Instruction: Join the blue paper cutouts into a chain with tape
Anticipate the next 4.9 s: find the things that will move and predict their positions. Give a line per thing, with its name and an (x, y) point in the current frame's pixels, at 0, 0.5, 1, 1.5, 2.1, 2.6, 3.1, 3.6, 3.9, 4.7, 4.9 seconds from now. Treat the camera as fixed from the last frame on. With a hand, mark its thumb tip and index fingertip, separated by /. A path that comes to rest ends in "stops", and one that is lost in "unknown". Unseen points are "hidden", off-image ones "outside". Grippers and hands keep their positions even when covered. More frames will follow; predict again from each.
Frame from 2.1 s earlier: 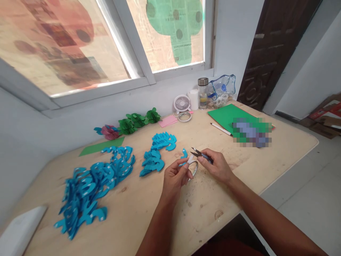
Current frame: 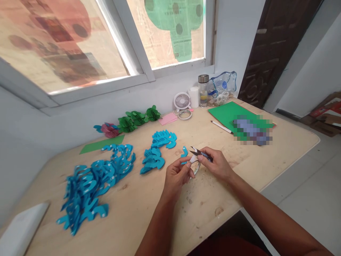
small thread snips: (201, 154) (200, 156) (200, 157) (201, 157) (204, 151) (215, 147) (222, 147) (210, 154) (202, 164) (196, 164) (196, 162)
thin roll of double-sided tape: (194, 167) (190, 165) (190, 165) (191, 165) (191, 163) (200, 140) (205, 141) (209, 142) stops
left hand: (192, 163)/(193, 160) (186, 160)/(187, 155) (187, 161)/(189, 156) (188, 162)/(189, 156) (191, 161)/(190, 156) (206, 149)/(207, 143) unknown
right hand: (198, 157)/(199, 159) (197, 160)/(199, 163) (197, 160)/(198, 164) (197, 159)/(200, 165) (201, 155)/(202, 154) (210, 151)/(211, 146) (218, 141)/(212, 149) (209, 147)/(203, 160) (200, 158)/(197, 170) (194, 168)/(194, 168) (194, 167)/(195, 162)

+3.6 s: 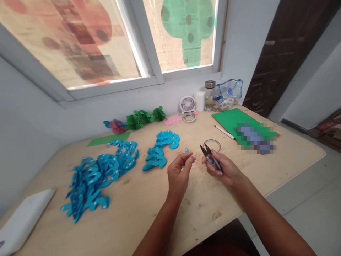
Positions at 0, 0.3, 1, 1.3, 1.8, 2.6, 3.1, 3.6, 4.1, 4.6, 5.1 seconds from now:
small thread snips: (211, 157) (204, 166) (198, 165) (198, 164) (212, 151) (212, 153) (218, 157) stops
left hand: (193, 159)/(193, 155) (191, 161)/(191, 159) (183, 160)/(185, 161) (178, 157)/(179, 158) (178, 157)/(179, 157) (185, 159)/(187, 163) (185, 159)/(186, 163) (183, 158)/(182, 162) (186, 158)/(184, 162) (187, 159)/(183, 162) (184, 158)/(181, 162)
right hand: (211, 150)/(204, 162) (202, 161)/(197, 171) (195, 170)/(194, 170) (195, 169)/(195, 164) (210, 154)/(214, 154) (214, 149)/(213, 150) (190, 158)/(188, 159) (184, 155)/(185, 160) (186, 158)/(185, 158) stops

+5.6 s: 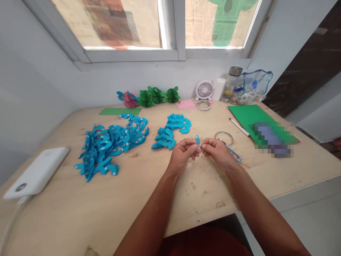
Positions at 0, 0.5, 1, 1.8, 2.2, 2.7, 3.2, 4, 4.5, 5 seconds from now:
blue paper cutout: (198, 141) (198, 141) (198, 141) (193, 141) (190, 141) (191, 139) (192, 141) (188, 143) (191, 139) (192, 138)
left hand: (197, 146)/(196, 145) (189, 148)/(191, 149) (189, 153)/(189, 150) (194, 150)/(192, 147) (194, 149)/(191, 145) (193, 147)/(194, 149) stops
right hand: (200, 146)/(201, 148) (202, 143)/(201, 144) (201, 146)/(199, 148) (199, 145)/(197, 146) (198, 147)/(192, 143) (200, 144)/(194, 141) (200, 145)/(199, 147) (197, 147)/(198, 150) stops

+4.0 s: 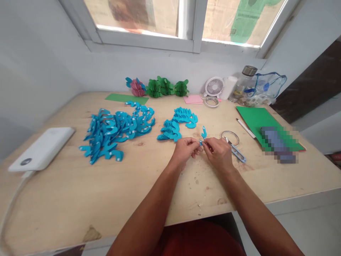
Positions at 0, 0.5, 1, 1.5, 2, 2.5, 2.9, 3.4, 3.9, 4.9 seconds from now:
blue paper cutout: (204, 137) (206, 133) (208, 132) (212, 133) (213, 131) (216, 130) stops

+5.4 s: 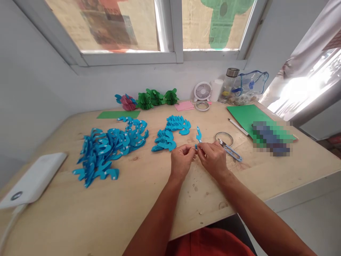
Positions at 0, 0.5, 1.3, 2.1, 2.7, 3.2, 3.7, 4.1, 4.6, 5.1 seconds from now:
blue paper cutout: (199, 138) (202, 136) (195, 139) (194, 135) (200, 136) (198, 137) (189, 140) (190, 144) (197, 148) (198, 148)
left hand: (195, 149)/(198, 152) (196, 149)/(198, 151) (196, 147)/(198, 149) (194, 145)/(196, 147) (198, 146)/(198, 150) (195, 145)/(195, 144) (195, 146)/(191, 142) (196, 146)/(193, 143) (201, 152)/(201, 148) (202, 153)/(202, 149)
right hand: (200, 147)/(198, 151) (201, 147)/(199, 150) (198, 148)/(197, 151) (204, 145)/(201, 138) (202, 141)/(204, 151) (202, 142)/(202, 150) (197, 153)/(197, 159) (199, 148)/(197, 152) (202, 141)/(201, 147) (202, 142)/(201, 146)

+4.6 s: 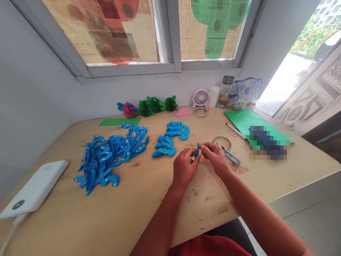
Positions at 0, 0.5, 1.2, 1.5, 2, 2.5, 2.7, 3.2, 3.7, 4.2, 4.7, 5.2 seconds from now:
blue paper cutout: (196, 152) (197, 152) (198, 152) (198, 152) (198, 155) (193, 164) stops
right hand: (200, 146)/(200, 151) (200, 146)/(199, 151) (201, 145)/(200, 151) (201, 145)/(201, 152) (202, 149)/(199, 150) (198, 156)/(196, 158) (198, 156)/(196, 158) (224, 143)/(221, 142) (221, 145)/(218, 145) (222, 144)/(220, 146) (212, 144)/(212, 147) (199, 152)/(197, 154)

